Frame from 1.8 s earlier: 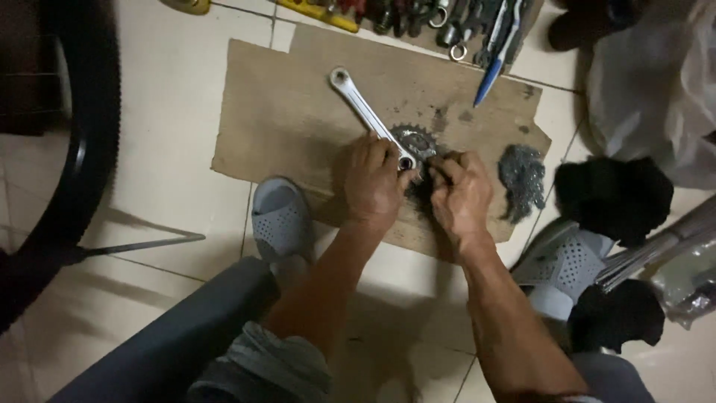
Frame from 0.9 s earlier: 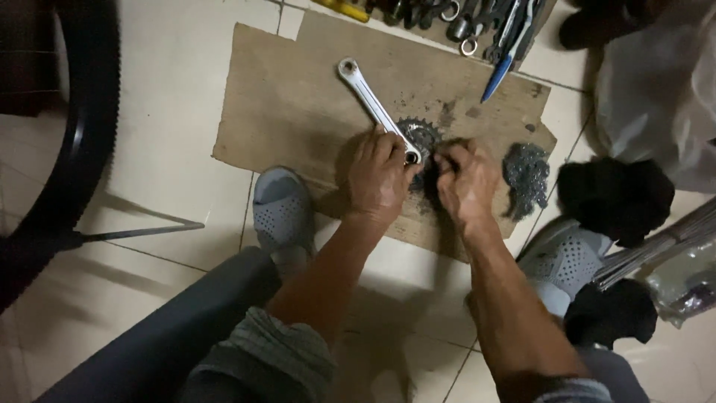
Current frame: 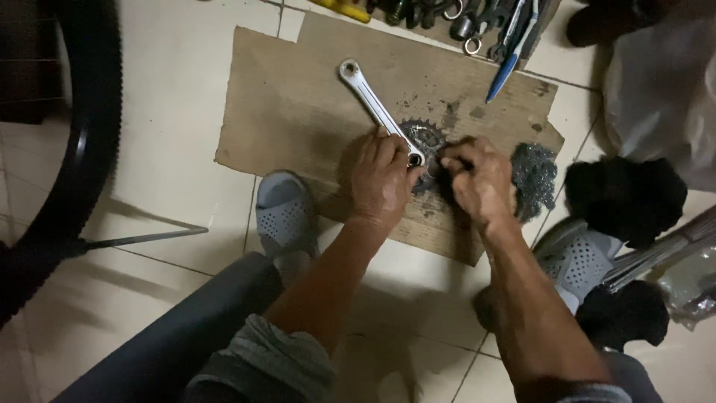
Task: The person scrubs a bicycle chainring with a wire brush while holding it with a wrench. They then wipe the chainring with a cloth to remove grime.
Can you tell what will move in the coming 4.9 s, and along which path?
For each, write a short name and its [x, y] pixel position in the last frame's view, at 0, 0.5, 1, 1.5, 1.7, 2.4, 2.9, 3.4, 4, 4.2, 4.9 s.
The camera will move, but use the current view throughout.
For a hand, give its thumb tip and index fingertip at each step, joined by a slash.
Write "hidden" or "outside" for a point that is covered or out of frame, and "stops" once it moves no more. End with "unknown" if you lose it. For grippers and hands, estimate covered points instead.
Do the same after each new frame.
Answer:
small black-handled metal scraping tool: [450, 161] [441, 154] [448, 159] [452, 164] [452, 171] [451, 180] [447, 179] [438, 174] [443, 172] [445, 171] [450, 164]
left hand: [428, 168]/[407, 147] [425, 169]/[406, 150] [427, 169]/[407, 146] [427, 170]/[405, 149] [427, 154]/[404, 149] [424, 172]/[406, 148] [413, 169]/[409, 147] [407, 167]/[407, 140] [405, 165]/[407, 141] [406, 165]/[408, 140] [412, 166]/[410, 139]
right hand: [448, 154]/[446, 150] [438, 156]/[439, 152] [446, 159]/[444, 152] [446, 165]/[449, 165] [448, 166]/[448, 163] [449, 180]/[446, 178] [451, 180]/[445, 176] [437, 174]/[440, 171] [441, 170]/[446, 170] [444, 174]/[447, 172] [447, 166]/[450, 162]

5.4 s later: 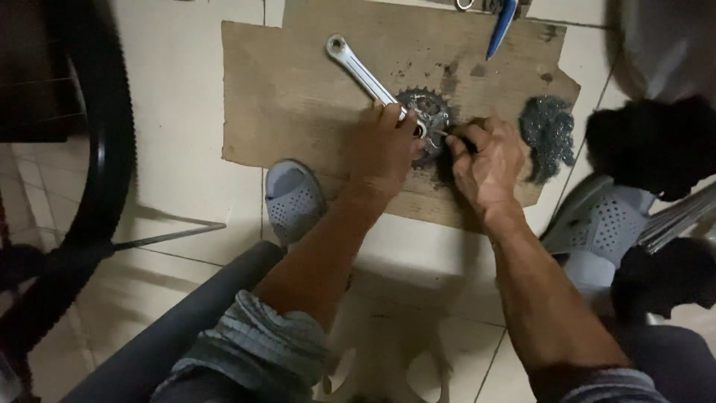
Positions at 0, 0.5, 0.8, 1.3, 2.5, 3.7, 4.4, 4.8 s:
small black-handled metal scraping tool: [456, 138] [458, 131] [463, 124] [462, 143] [465, 135] [453, 156] stops
right hand: [451, 137]/[457, 136] [451, 131]/[457, 127] [455, 123]/[466, 122] [457, 145]/[464, 140] [457, 131]/[466, 130] [444, 153]/[453, 154] stops

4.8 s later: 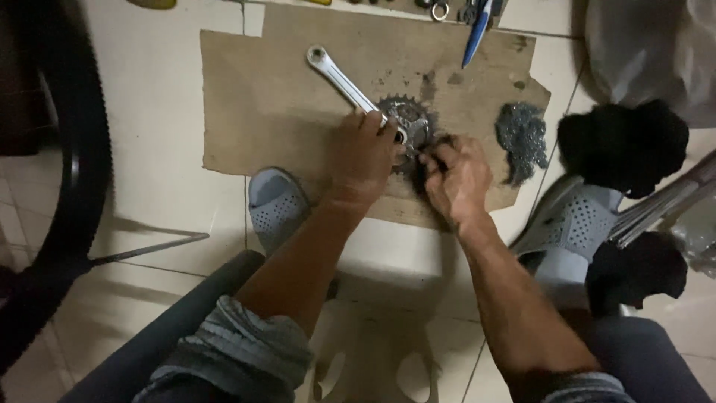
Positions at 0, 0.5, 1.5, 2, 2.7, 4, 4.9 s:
silver crank arm with dark chainring: [387, 123] [389, 121] [377, 157] [385, 172] [340, 152] [397, 164] [414, 175]
small black-handled metal scraping tool: [432, 158] [434, 156] [443, 196] [434, 194] [437, 207] [428, 183] [445, 194]
left hand: [399, 144]/[393, 122] [397, 143]/[393, 121] [358, 155]/[354, 153] [385, 194]/[364, 197] [343, 176]/[337, 190] [387, 201]/[383, 214] [403, 217]/[396, 211]
right hand: [426, 162]/[431, 158] [430, 158]/[438, 154] [437, 193]/[438, 192] [431, 202]/[434, 192] [456, 229]/[446, 212] [428, 196]/[433, 188] [434, 196]/[445, 190]

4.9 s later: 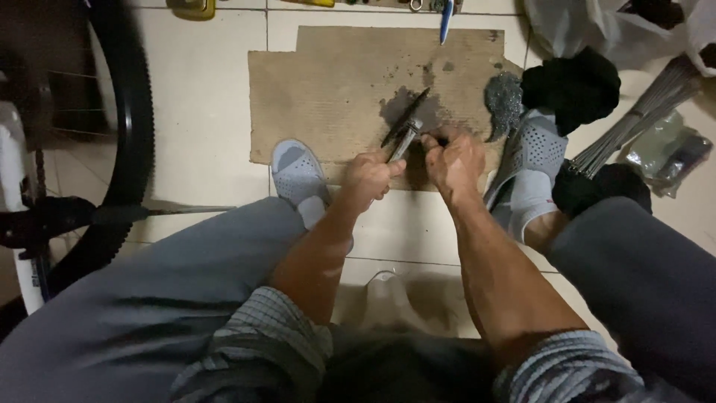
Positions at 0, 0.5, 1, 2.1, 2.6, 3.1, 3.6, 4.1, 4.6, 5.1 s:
silver crank arm with dark chainring: [405, 129] [403, 127] [403, 123] [402, 122] [405, 122] [402, 118] [405, 120] [402, 119] [404, 113] [398, 116]
small black-handled metal scraping tool: [432, 139] [431, 142] [435, 146] [432, 129] [429, 137] [423, 127] [432, 133] [427, 123] [419, 117] [439, 140]
left hand: [400, 164]/[394, 165] [397, 163]/[391, 168] [395, 159]/[389, 164] [395, 160]/[393, 167] [399, 157]/[396, 163] [398, 153]/[397, 164] [400, 155]/[398, 165] [395, 154]/[395, 163] [397, 147]/[393, 160] [387, 150]/[386, 160]
right hand: [423, 139]/[431, 137] [420, 140]/[425, 140] [424, 148]/[432, 150] [421, 128]/[428, 128] [421, 139]/[431, 136] [416, 131]/[426, 129] [427, 136]/[433, 135] [425, 128]/[431, 126] [426, 127]/[427, 122] [432, 132]/[438, 139]

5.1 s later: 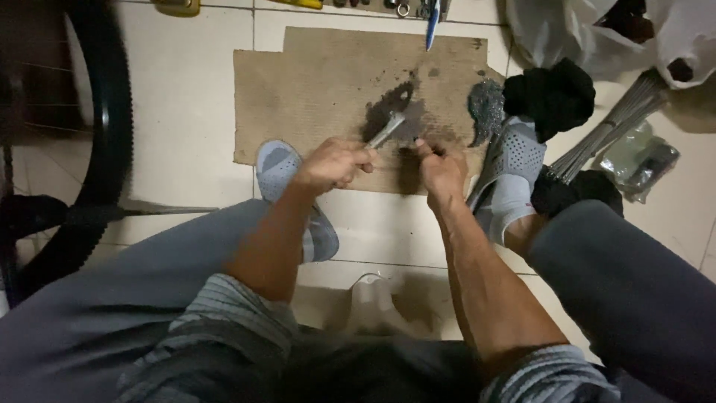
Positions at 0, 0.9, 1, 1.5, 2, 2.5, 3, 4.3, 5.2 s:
silver crank arm with dark chainring: [387, 120] [375, 88] [383, 70] [409, 22] [372, 26] [396, 40] [443, 52] [461, 83] [453, 91]
small black-handled metal scraping tool: [426, 144] [420, 154] [432, 134] [438, 100] [503, 79] [508, 125] [486, 127] [523, 96] [493, 136]
left hand: [376, 152]/[374, 163] [369, 130]/[367, 148] [372, 118]/[371, 129] [383, 115]/[390, 126] [359, 133]/[390, 138] [378, 150]/[409, 161] [407, 179]/[425, 163] [413, 162]/[432, 210] [405, 173]/[430, 196]
right hand: [420, 137]/[425, 143] [421, 149]/[417, 157] [416, 128]/[414, 140] [386, 81]/[407, 79] [484, 86]/[440, 116] [466, 117]/[462, 125] [406, 127]/[434, 116] [515, 94]/[516, 79] [482, 127]/[482, 116]

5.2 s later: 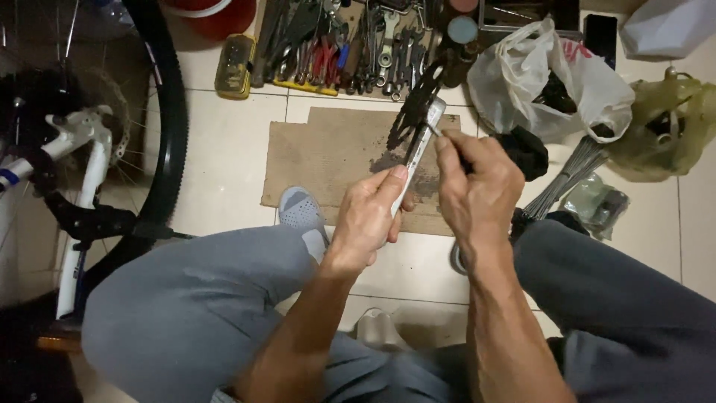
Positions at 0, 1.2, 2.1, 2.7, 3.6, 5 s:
silver crank arm with dark chainring: [422, 116] [406, 109] [413, 118] [424, 130] [421, 133] [412, 130]
small black-handled metal scraping tool: [450, 144] [419, 170] [433, 162] [454, 143] [451, 157] [441, 157]
left hand: [396, 168]/[414, 187] [370, 139]/[407, 186] [408, 156]/[411, 193] [419, 181]/[419, 197] stops
right hand: [442, 138]/[442, 133] [410, 167]/[410, 161] [430, 161]/[433, 160] [446, 146]/[452, 145] [443, 155]/[449, 151] [436, 160]/[440, 157]

